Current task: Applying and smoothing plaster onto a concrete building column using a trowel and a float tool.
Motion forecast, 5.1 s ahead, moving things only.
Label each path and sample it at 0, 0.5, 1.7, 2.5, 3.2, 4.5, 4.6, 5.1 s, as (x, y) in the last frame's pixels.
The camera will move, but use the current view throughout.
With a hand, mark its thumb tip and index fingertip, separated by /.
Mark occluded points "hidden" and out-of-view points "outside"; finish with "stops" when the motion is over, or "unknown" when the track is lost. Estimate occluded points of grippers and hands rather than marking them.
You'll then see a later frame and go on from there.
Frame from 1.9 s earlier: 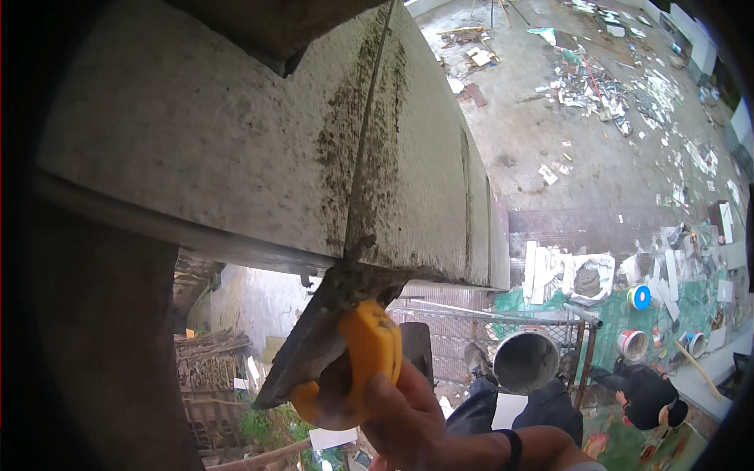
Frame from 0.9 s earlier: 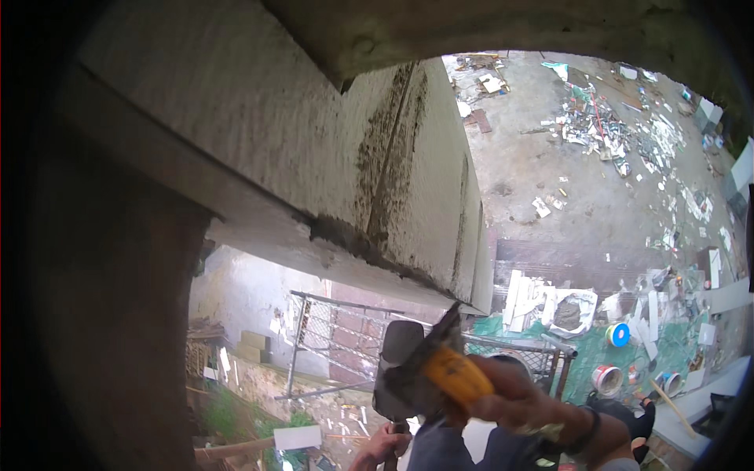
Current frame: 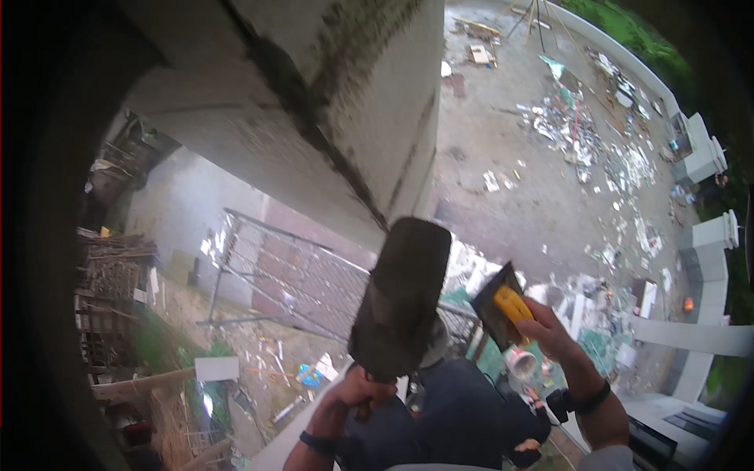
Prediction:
yellow-handled float: (504, 307) (487, 305) (414, 42) outside hidden (132, 28) (236, 59) (390, 326)
wooden-handled mortar trowel: (401, 300) (419, 295) (394, 305) (395, 297) (396, 292) (394, 301) (389, 313) (397, 312)
left hand: (394, 393)/(386, 393) (404, 382)/(397, 381) (389, 390)/(385, 374) (391, 387)/(385, 392) (390, 393)/(381, 399) (390, 392)/(382, 399) (387, 389)/(379, 398) (404, 397)/(400, 395)
right hand: (515, 323)/(508, 318) (487, 361)/(483, 313) (418, 166)/(412, 67) outside unknown

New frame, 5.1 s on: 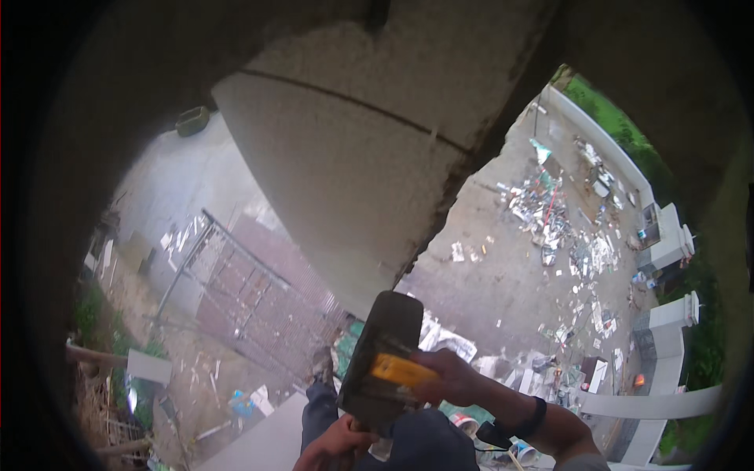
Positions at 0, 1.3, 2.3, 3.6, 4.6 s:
yellow-handled float: (392, 370) (342, 405) (337, 405) (237, 328) (206, 298)
wooden-handled mortar trowel: (379, 359) (294, 348) (292, 351) (204, 295) (182, 268)
left hand: (378, 441)/(373, 438) (337, 412)/(335, 402) (331, 419)/(328, 405) (230, 335)/(229, 329) (202, 304)/(202, 297)
right hand: (413, 389)/(398, 373) (435, 189)/(476, 188) (441, 214)/(439, 188) (344, 276)/(343, 228) (371, 254)/(397, 254)

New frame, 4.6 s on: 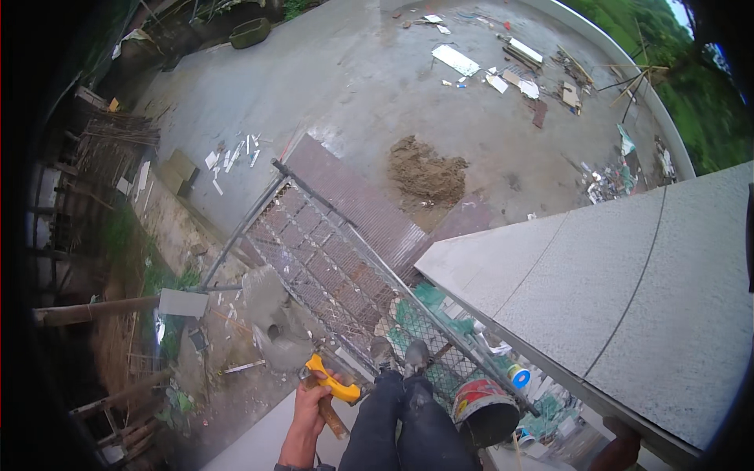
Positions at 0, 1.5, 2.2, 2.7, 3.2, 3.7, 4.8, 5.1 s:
yellow-handled float: (333, 377) hidden hidden hidden (346, 216) (340, 214) (347, 226) (335, 219)
wooden-handled mortar trowel: (277, 321) hidden hidden hidden (380, 121) (366, 119) (381, 132) (360, 127)
left hand: (329, 388)/(325, 375) (356, 257)/(365, 246) (364, 278)/(377, 270) (358, 320)/(372, 309) (336, 252)/(350, 242) (326, 225)/(339, 215) (331, 226)/(342, 214) (317, 216)/(332, 205)
right hand: (625, 425)/(631, 412) (607, 429)/(606, 426) unknown

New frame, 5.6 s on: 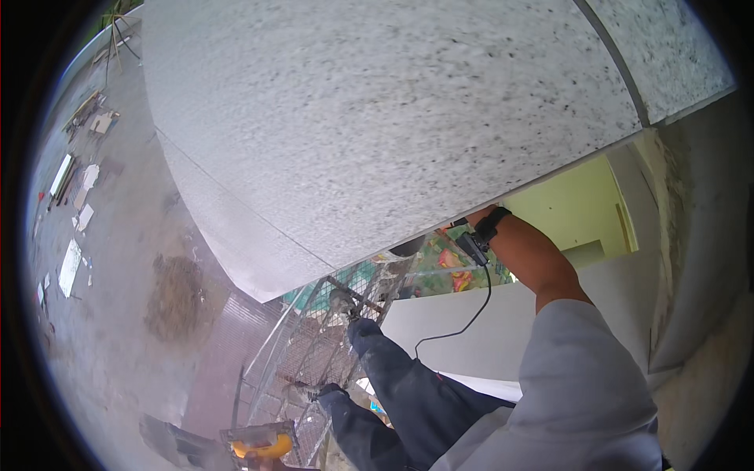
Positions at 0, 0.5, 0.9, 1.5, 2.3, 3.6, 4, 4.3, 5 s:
wooden-handled mortar trowel: (185, 445) (181, 429) (178, 416) (185, 445) (194, 440) (195, 439) (198, 444) stops
right hand: (419, 150)/(421, 149) (430, 169)/(433, 170) (368, 242)/(368, 231) (362, 249)/(370, 244) (363, 317)/(376, 311) (306, 280)/(312, 285) stops

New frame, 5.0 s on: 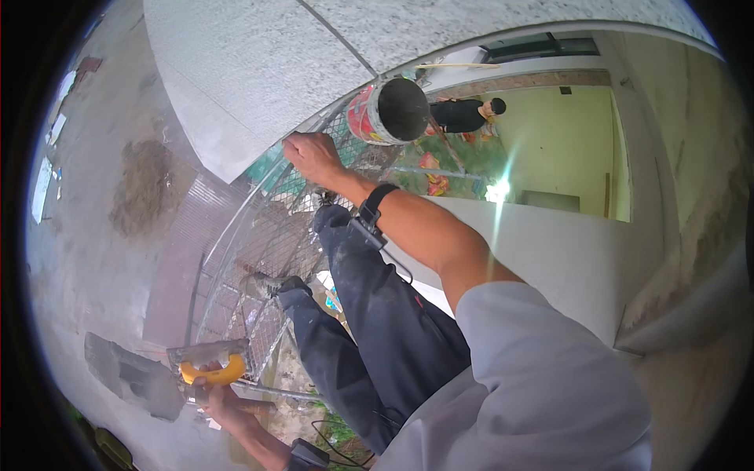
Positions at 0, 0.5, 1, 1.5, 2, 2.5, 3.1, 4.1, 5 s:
yellow-handled float: (211, 366) (209, 367) (217, 362) (226, 350) (230, 351) (236, 351) (247, 336) (247, 344) (289, 212)
wooden-handled mortar trowel: (135, 377) (139, 382) (140, 381) (155, 373) (159, 367) (170, 370) (174, 353) (179, 351) (155, 377)
left hand: (215, 387)/(200, 374) (212, 388)/(198, 377) (227, 389)/(210, 376) (238, 382)/(223, 369) (244, 379)/(228, 366) (253, 376)/(236, 366) (261, 358)/(243, 348) (261, 365)/(243, 352) (234, 382)/(219, 369)
right hand: (289, 138)/(296, 145) (327, 198)/(335, 198) (399, 63)/(401, 65) (423, 59)/(425, 64) (422, 54)/(424, 59) (430, 54)/(432, 60) (432, 52)/(434, 59) (296, 250)/(282, 237) (304, 230)/(300, 208)

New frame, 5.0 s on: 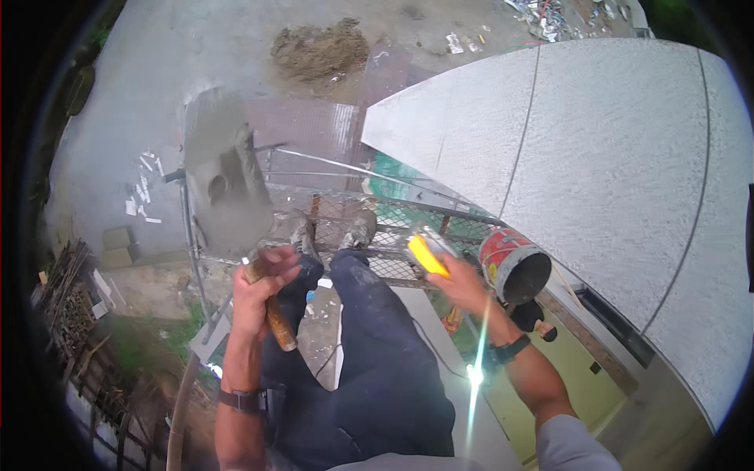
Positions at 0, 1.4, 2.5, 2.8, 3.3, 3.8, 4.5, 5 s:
yellow-handled float: (431, 254) (385, 160) (364, 161) (361, 161) (358, 162) (356, 161) (378, 151) (353, 133)
wooden-handled mortar trowel: (227, 177) (332, 76) (294, 62) (287, 59) (280, 60) (277, 60) (324, 81) (333, 116)
left hand: (280, 282)/(281, 258) (306, 146)/(306, 137) (276, 132)/(278, 125) (270, 133)/(273, 124) (264, 134)/(269, 124) (262, 134)/(267, 124) (283, 144)/(287, 137) (282, 163)/(287, 155)
right hand: (427, 275)/(436, 260) (376, 176)/(387, 172) (361, 171)/(363, 167) (359, 171)/(361, 169) (355, 172)/(358, 172) (353, 173)/(357, 172) (369, 183)/(378, 163) (337, 174)/(355, 153)

